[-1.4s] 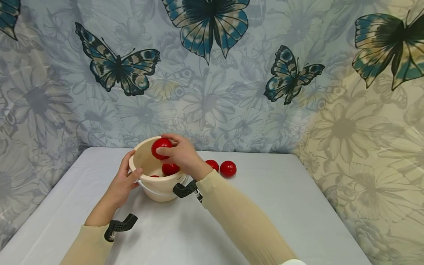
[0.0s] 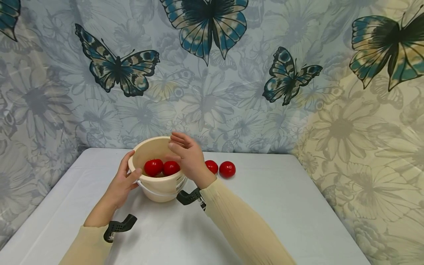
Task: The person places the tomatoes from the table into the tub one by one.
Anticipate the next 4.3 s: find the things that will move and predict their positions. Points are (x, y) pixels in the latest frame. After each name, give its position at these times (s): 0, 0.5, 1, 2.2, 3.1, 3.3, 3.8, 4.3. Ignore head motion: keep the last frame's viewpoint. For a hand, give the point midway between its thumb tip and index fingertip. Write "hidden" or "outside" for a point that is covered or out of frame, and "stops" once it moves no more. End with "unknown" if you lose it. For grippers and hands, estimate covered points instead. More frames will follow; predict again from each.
right hand: (175, 138) (188, 145) (227, 167) (256, 179) (249, 167) (245, 165) (233, 163) (229, 168)

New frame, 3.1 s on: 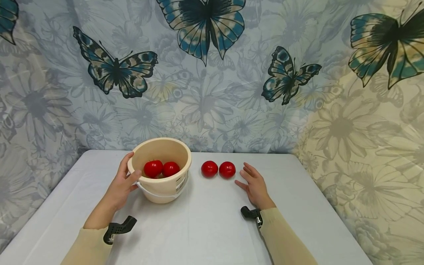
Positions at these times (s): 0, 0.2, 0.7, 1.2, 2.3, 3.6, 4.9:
red tomato: (227, 170) (227, 170) (226, 169) (227, 170) (235, 169) (233, 155) (179, 140)
right hand: (249, 167) (245, 165) (233, 164) (229, 168) (241, 164) (237, 151) (179, 137)

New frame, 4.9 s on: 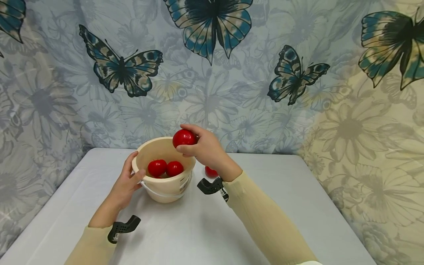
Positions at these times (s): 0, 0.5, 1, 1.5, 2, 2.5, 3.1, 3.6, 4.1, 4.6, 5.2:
red tomato: (184, 141) (165, 173) stops
right hand: (184, 137) (181, 138) (187, 138) (203, 143) (235, 168) (249, 183) (249, 183) (241, 174) (234, 169) (224, 165) (216, 168)

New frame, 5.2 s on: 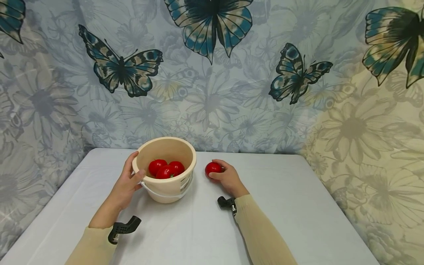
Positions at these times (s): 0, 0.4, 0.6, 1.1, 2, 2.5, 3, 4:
red tomato: (213, 170) (214, 172) (216, 173) (216, 175) (217, 194) (230, 179) (207, 144) hidden
right hand: (217, 168) (218, 169) (221, 169) (221, 172) (223, 188) (235, 173) (212, 139) unknown

